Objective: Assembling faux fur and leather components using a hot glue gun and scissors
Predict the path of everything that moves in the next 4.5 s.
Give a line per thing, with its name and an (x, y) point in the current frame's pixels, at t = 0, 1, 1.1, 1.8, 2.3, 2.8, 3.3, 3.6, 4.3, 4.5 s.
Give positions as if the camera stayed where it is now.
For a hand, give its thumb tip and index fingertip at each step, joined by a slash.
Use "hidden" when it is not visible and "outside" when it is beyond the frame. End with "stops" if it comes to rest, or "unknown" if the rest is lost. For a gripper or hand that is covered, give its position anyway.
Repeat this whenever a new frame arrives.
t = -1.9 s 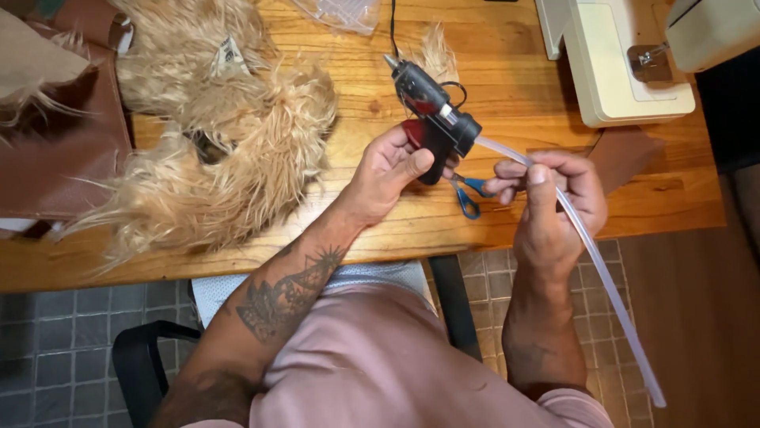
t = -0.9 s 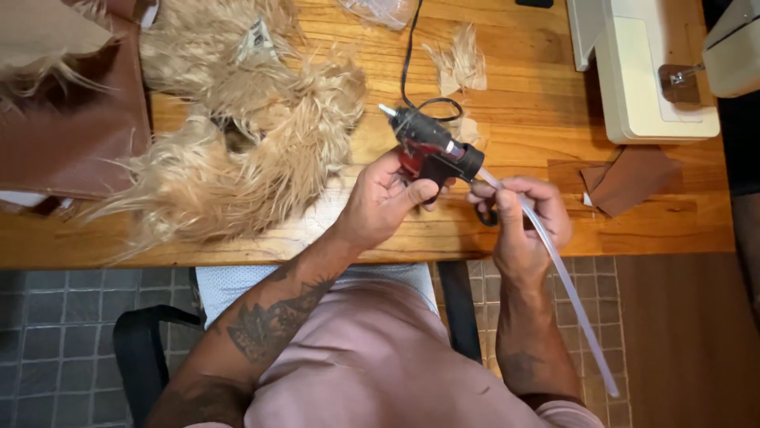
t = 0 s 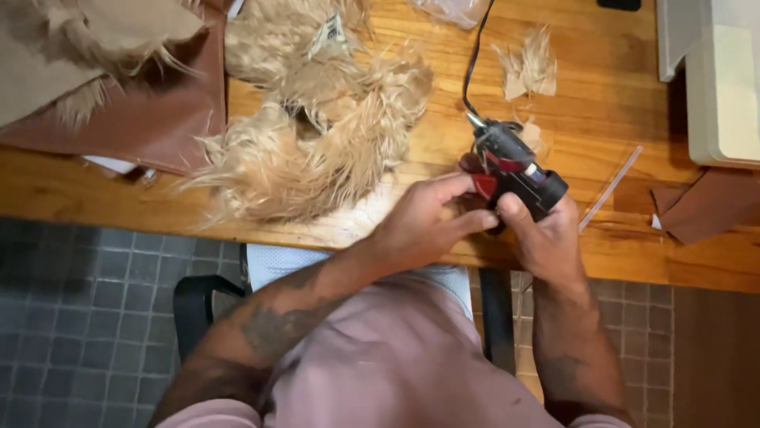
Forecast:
black hot glue gun: (514, 170) (497, 166) (485, 170) (399, 147) (404, 153) (419, 145) (426, 128) (429, 134) (427, 132) (414, 135)
shaggy tan faux fur piece: (318, 143) (334, 137) (335, 136) (315, 141) stops
left hand: (494, 217)/(502, 197) (356, 83)/(347, 87) (349, 80)/(338, 85) (327, 73)/(320, 80) (324, 75)/(315, 84) stops
right hand: (505, 197)/(497, 166) (479, 183)/(474, 179) (474, 187)/(469, 191) (399, 155)/(391, 184) (402, 162)/(405, 195) (416, 154)/(420, 186) (418, 137)/(415, 129) (422, 145)/(437, 165) (421, 141)/(410, 159) (408, 144)/(406, 178)

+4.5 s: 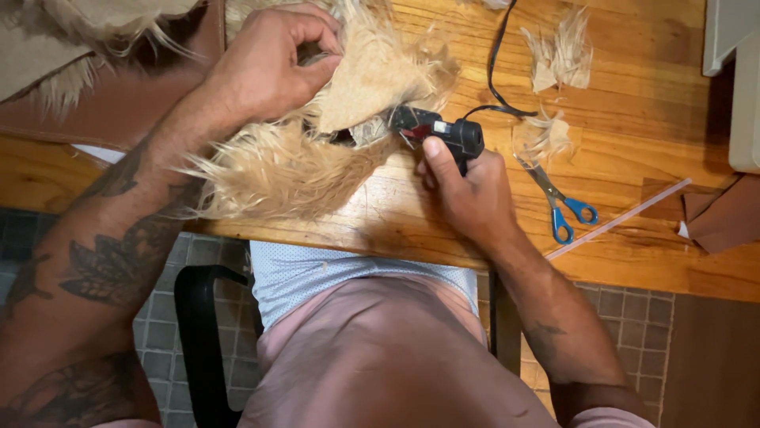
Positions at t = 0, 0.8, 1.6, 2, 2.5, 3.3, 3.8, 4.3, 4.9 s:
black hot glue gun: (437, 131) (440, 132) (451, 127) (451, 137) (437, 165) (445, 140) (447, 133) (450, 132) (461, 146)
right hand: (430, 141)/(425, 177) (433, 142)/(436, 188) (443, 140)/(452, 168) (443, 149)/(459, 174) (425, 183)/(448, 161) (437, 151)/(432, 177) (442, 146)/(431, 169) (444, 138)/(442, 181) (447, 155)/(474, 173)

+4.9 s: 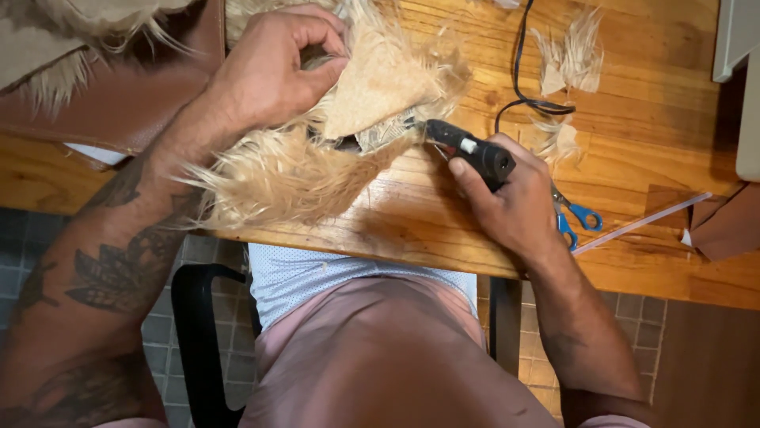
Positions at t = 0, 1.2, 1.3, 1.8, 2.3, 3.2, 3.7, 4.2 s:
black hot glue gun: (470, 152) (633, 181) (578, 188) (474, 149) (474, 151) (502, 154) (523, 119) (570, 112)
shaggy tan faux fur piece: (330, 143) (331, 143) (332, 142) (330, 142) (331, 143) (331, 142) (344, 155) (335, 158)
left hand: (342, 61)/(340, 68) (344, 63)/(342, 69) (345, 61)/(345, 68) (346, 63)/(346, 71) (345, 62)/(343, 69) (343, 64)/(339, 73) (394, 84)/(381, 88) (384, 84)/(366, 90)
right hand: (455, 162)/(482, 180) (582, 185)/(627, 154) (547, 204)/(568, 176) (462, 163)/(458, 159) (463, 167)/(456, 154) (493, 172)/(476, 157) (482, 147)/(505, 97) (560, 146)/(607, 121)

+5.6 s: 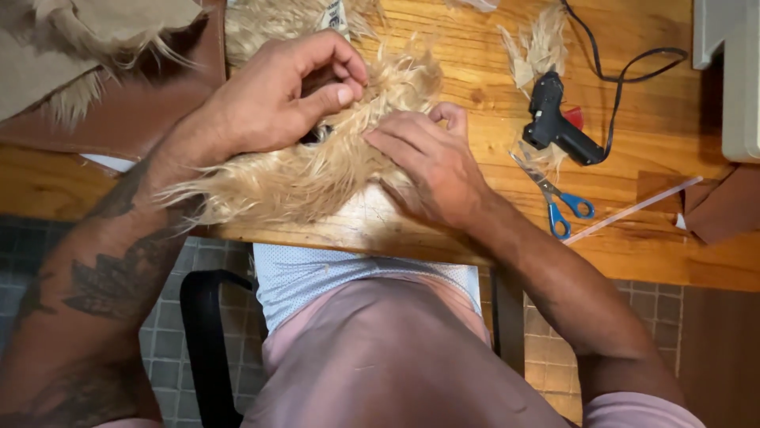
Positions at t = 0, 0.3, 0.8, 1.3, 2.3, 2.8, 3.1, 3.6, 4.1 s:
left hand: (361, 93)/(363, 82) (355, 96)/(361, 79) (352, 114)/(359, 73) (382, 105)/(381, 83) (345, 67)/(369, 70) (346, 71)/(363, 78) (342, 71)/(359, 69) (341, 68)/(355, 69) (343, 70)/(353, 72)
right hand: (369, 170)/(366, 131) (369, 187)/(364, 135) (371, 191)/(367, 122) (377, 114)/(389, 97) (399, 106)/(380, 91) (417, 105)/(382, 77) (402, 80)/(388, 76) (417, 101)/(383, 43) (426, 120)/(388, 53)

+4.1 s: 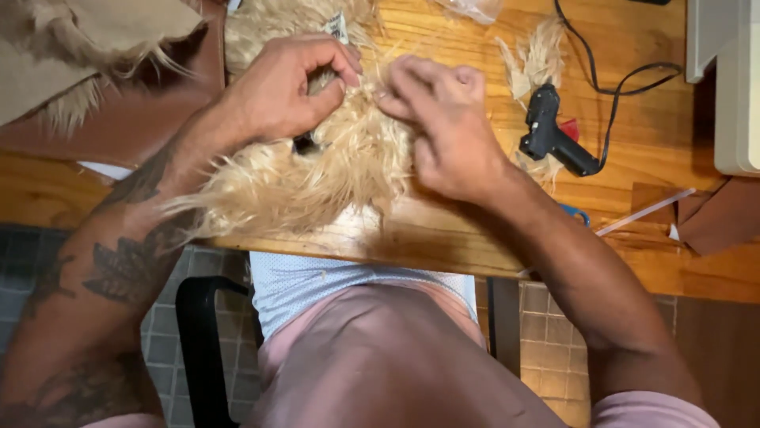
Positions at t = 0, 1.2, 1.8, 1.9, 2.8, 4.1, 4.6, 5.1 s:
black hot glue gun: (551, 133) (551, 133) (551, 133) (551, 133) (572, 153) (544, 103) (548, 108) (563, 134)
long translucent glue stick: (627, 220) (627, 220) (627, 220) (627, 220) (627, 220) (600, 222) (575, 149) (592, 186)
shaggy tan faux fur piece: (318, 162) (339, 169) (322, 167) (326, 166) (298, 151) stops
left hand: (343, 85)/(353, 87) (367, 145)/(353, 121) (358, 136)/(335, 89) (360, 140)/(340, 80) (576, 199)/(554, 144) (533, 120)/(541, 101) (541, 143)/(531, 103) (550, 179)/(540, 124)
right hand: (424, 134)/(388, 69) (380, 114)/(384, 102) (381, 131)/(389, 68) (396, 139)/(404, 73) (590, 184)/(609, 136) (550, 227)/(554, 220) (602, 174)/(605, 159) (608, 190)/(609, 182)

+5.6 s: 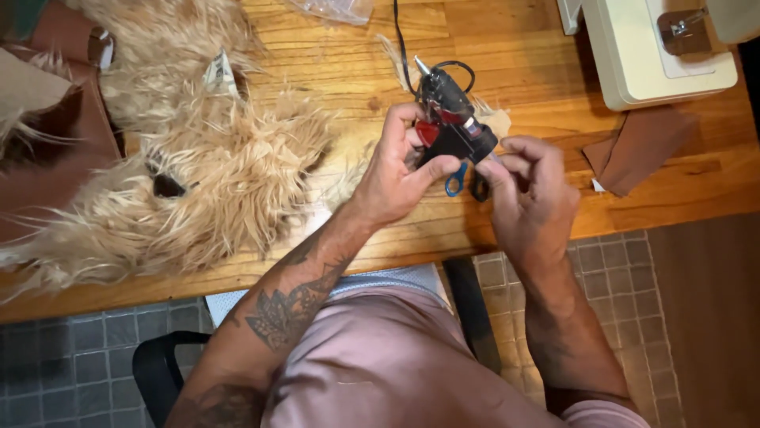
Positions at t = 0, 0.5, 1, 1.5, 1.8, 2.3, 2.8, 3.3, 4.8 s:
black hot glue gun: (451, 117) (418, 93) (450, 123) (426, 164) (393, 179) (361, 182) (413, 157) (369, 203) (309, 184)
long translucent glue stick: (499, 160) (539, 166) (547, 198) (536, 252) (531, 267) (475, 269) (498, 272) (501, 289) (449, 210)
shaggy tan faux fur piece: (190, 193) (190, 193) (190, 193) (190, 193) (186, 192) (182, 196) (181, 192) (193, 194) (176, 200)
left hand: (454, 164)/(431, 120) (432, 122)/(420, 106) (450, 146)/(446, 130) (341, 212)/(336, 208) (271, 203)/(248, 200) (275, 221)/(251, 183) (289, 206)/(279, 192) (235, 148)/(243, 148) (227, 155)/(230, 154)
right hand: (485, 155)/(506, 141) (423, 222)/(433, 207) (435, 144)/(447, 159) (407, 196)/(398, 177) (381, 207)/(391, 192) (345, 215)/(323, 192) (394, 179)/(410, 157) (361, 226)/(376, 216) (312, 200)/(331, 208)

